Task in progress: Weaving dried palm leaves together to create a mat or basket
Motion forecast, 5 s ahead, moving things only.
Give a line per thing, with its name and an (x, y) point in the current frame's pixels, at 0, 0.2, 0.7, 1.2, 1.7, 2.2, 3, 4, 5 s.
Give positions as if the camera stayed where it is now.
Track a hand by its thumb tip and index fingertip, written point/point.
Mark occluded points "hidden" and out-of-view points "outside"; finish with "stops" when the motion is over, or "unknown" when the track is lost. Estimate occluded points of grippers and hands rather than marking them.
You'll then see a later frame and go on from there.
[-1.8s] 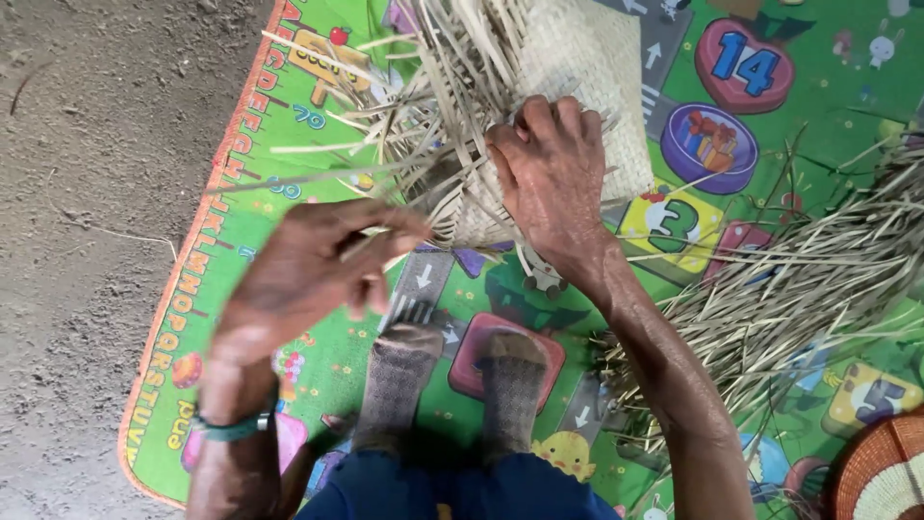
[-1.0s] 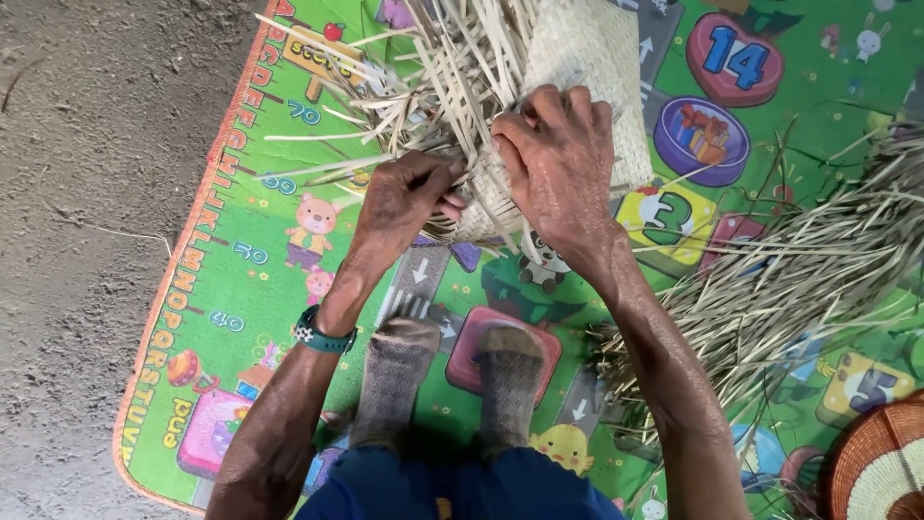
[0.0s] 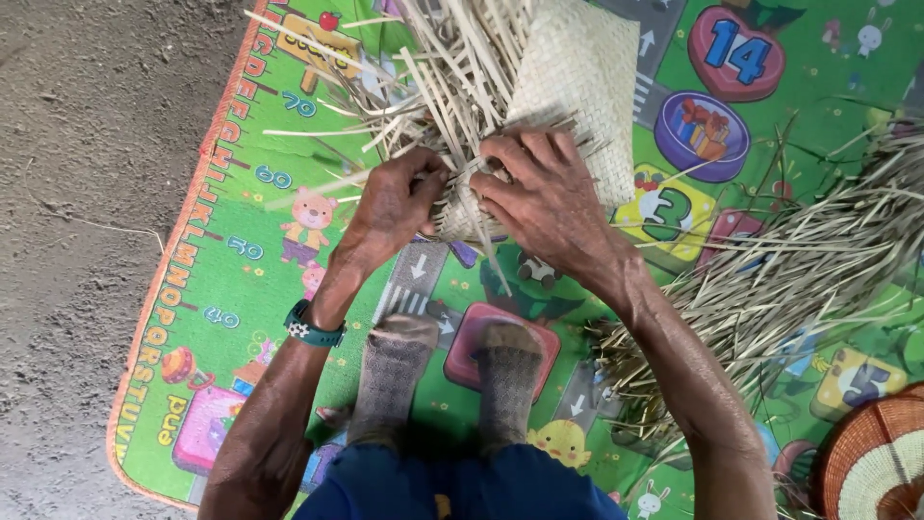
partly woven pale palm-leaf basket: (498, 118) (501, 115) (510, 104) (546, 98) (536, 109) (540, 96) (529, 96) stops
left hand: (437, 177)/(446, 178) (446, 198)/(459, 188) (462, 179)/(468, 171) (488, 180)/(500, 176) (477, 186)/(497, 183) (478, 168)/(483, 174) (486, 175)/(488, 171) (484, 177)/(488, 172) (487, 160)/(488, 165)
right hand: (482, 195)/(477, 179) (487, 187)/(481, 179) (497, 158)/(502, 161) (508, 176)/(500, 174) (501, 166)/(492, 168) (515, 190)/(495, 186) (512, 172)/(505, 164) (506, 164)/(503, 160) (604, 116)/(616, 129)

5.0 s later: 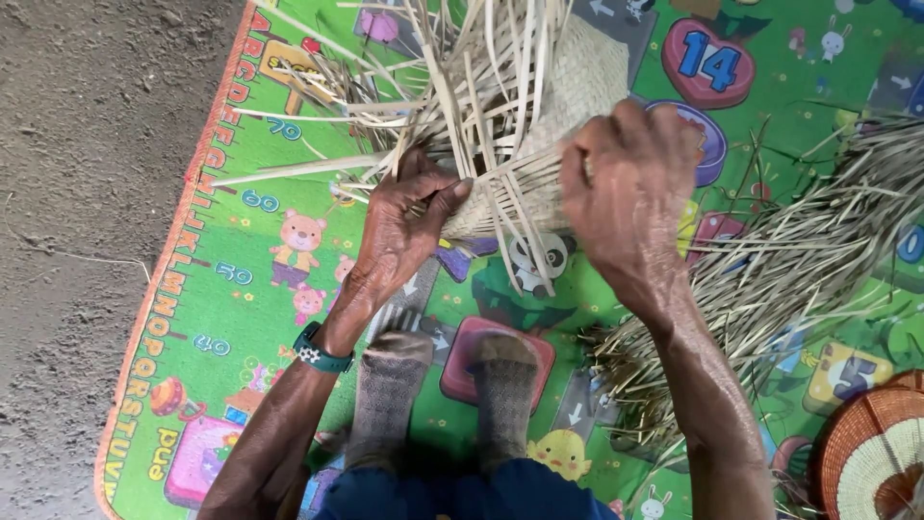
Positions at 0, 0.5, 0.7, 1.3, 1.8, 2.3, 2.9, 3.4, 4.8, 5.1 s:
partly woven pale palm-leaf basket: (500, 123) (503, 124) (502, 127) (509, 122) (515, 122) stops
left hand: (467, 187)/(469, 192) (465, 190)/(467, 186) (473, 181)/(476, 188) (473, 199)/(492, 203) (471, 183)/(494, 185) (485, 182)/(490, 198) (500, 191)/(503, 192) (505, 194)/(504, 196) (507, 197)/(497, 203) (490, 181)/(486, 189)
right hand: (577, 140)/(589, 152) (494, 176)/(499, 174) (484, 174)/(485, 173) (501, 180)/(481, 176) (524, 214)/(499, 211) (524, 200)/(535, 191) (522, 193)/(527, 197) (537, 191)/(540, 199) (560, 122)/(568, 92) (535, 175)/(534, 170)

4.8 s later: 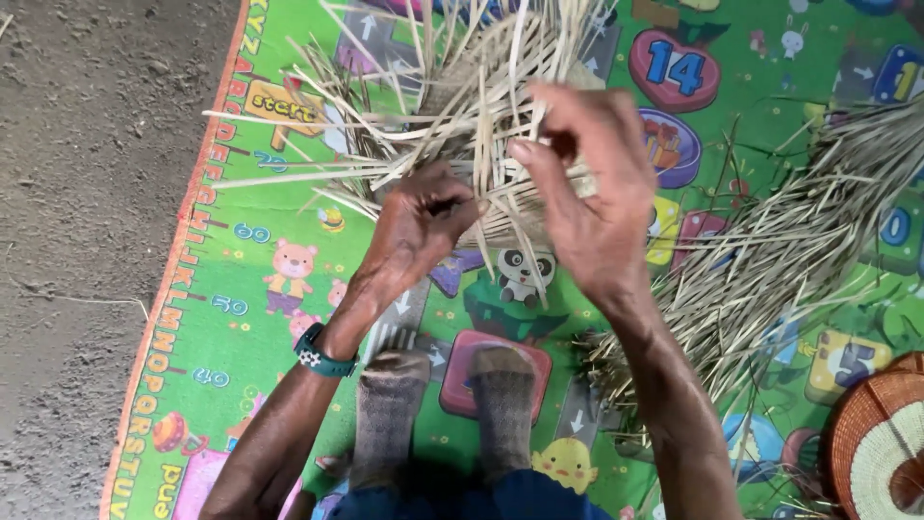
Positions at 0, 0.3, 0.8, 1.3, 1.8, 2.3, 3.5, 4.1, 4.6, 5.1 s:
partly woven pale palm-leaf basket: (488, 137) (483, 134) (482, 135) (505, 133) (533, 141) (519, 136) (495, 143) (500, 135) (502, 144) (510, 142)
left hand: (482, 210)/(473, 216) (465, 196)/(462, 204) (460, 190)/(462, 204) (476, 194)/(471, 208) (487, 197)/(487, 192) (484, 191)/(485, 206) (472, 191)/(467, 211) (471, 188)/(473, 210) (474, 203)/(486, 214) (477, 210)/(478, 186)
right hand: (520, 137)/(525, 109) (506, 187)/(505, 183) (496, 189)/(487, 183) (488, 199)/(478, 192) (509, 177)/(511, 162) (506, 183)/(504, 185) (493, 209)/(500, 193) (493, 210)/(483, 203) (502, 182)/(488, 178) (495, 192)/(495, 187)

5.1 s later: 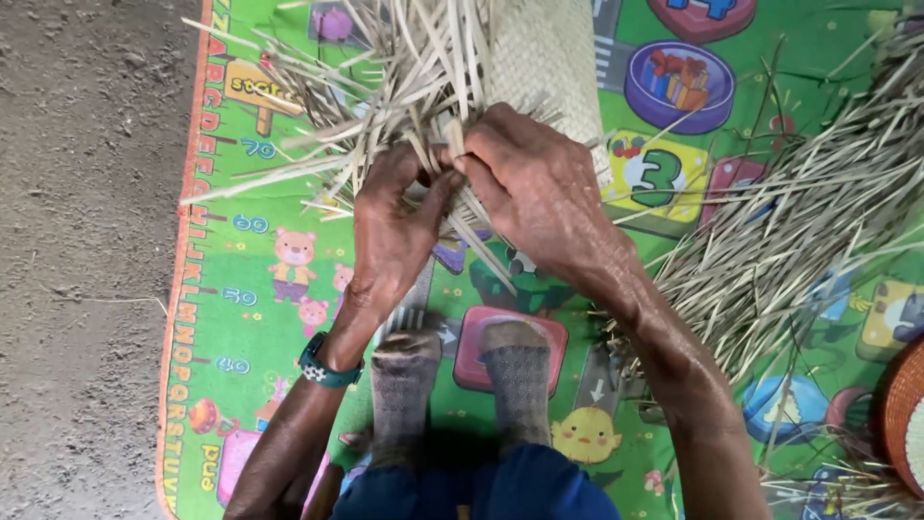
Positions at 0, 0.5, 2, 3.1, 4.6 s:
partly woven pale palm-leaf basket: (479, 104) (475, 103) (451, 115) (456, 112) (457, 109)
left hand: (454, 182)/(452, 157) (451, 200)/(449, 160) (434, 184)/(425, 151) (418, 175)/(415, 168) (429, 187)/(424, 165)
right hand: (467, 162)/(465, 156) (433, 156)/(426, 150) (456, 85)/(443, 49) (455, 170)/(441, 147) (453, 170)/(437, 151)

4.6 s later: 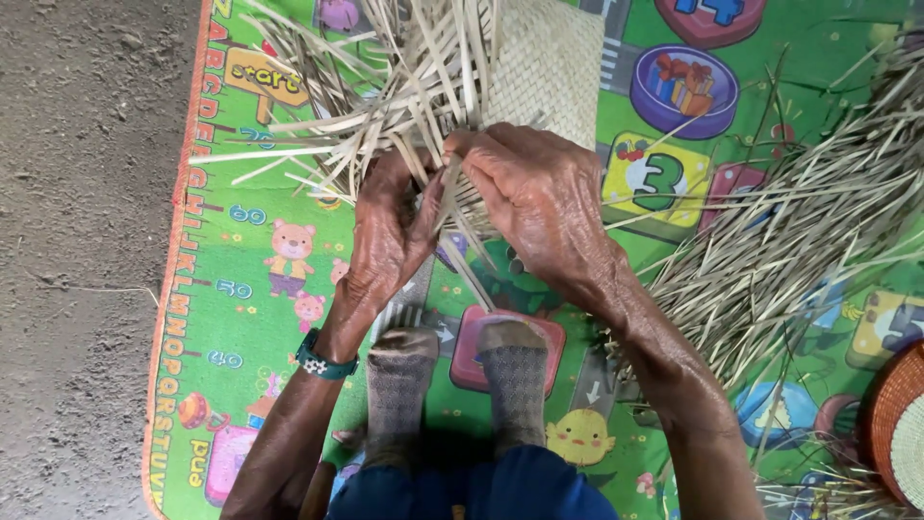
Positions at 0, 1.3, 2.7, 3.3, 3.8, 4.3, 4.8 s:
partly woven pale palm-leaf basket: (476, 104) (475, 108) (464, 117) (475, 103) (492, 112) (496, 111) (486, 106)
left hand: (444, 181)/(440, 159) (452, 180)/(449, 165) (458, 176)/(441, 169) (449, 189)/(445, 162) (481, 175)/(473, 169) (486, 176)/(476, 178) (472, 175)/(464, 161)
right hand: (470, 164)/(455, 145) (479, 197)/(461, 168) (431, 4)/outside (480, 184)/(476, 163) (397, 297)/(415, 300) (383, 296)/(394, 302) (428, 262)/(459, 272)

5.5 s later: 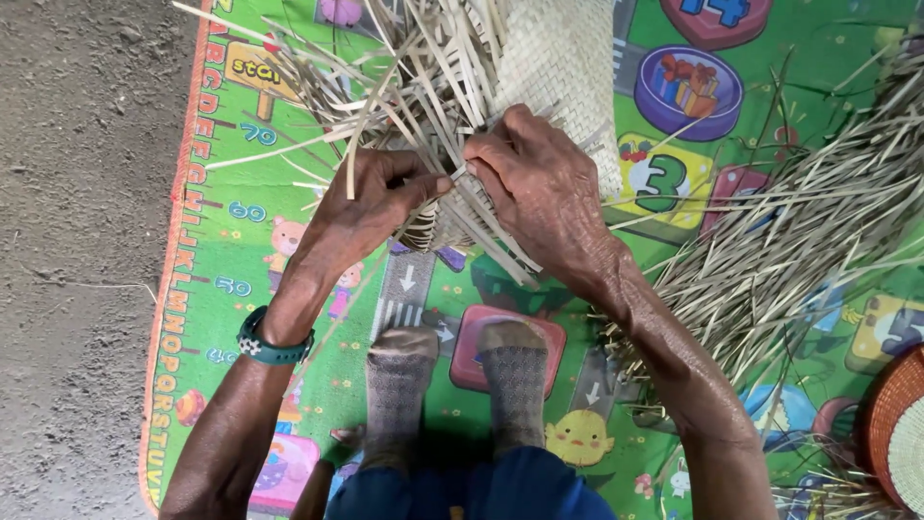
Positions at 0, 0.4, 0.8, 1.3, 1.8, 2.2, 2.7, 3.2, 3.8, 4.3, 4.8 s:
left hand: (440, 186)/(420, 212) (433, 225)/(444, 195) (437, 208)/(440, 199) (438, 204)/(444, 198) (443, 205)/(449, 199) (459, 201)/(451, 203) (464, 198)/(472, 187) (463, 193)/(462, 201) (472, 191)/(462, 201) (477, 212)/(486, 195) (473, 172)/(472, 180)
right hand: (476, 164)/(472, 157) (480, 160)/(479, 153) (484, 160)/(477, 150) (474, 190)/(464, 193) (461, 195)/(427, 187) (471, 181)/(453, 163) (517, 153)/(529, 157) (528, 151)/(537, 144) (491, 180)/(479, 169) (494, 178)/(495, 170) (498, 217)/(480, 193)

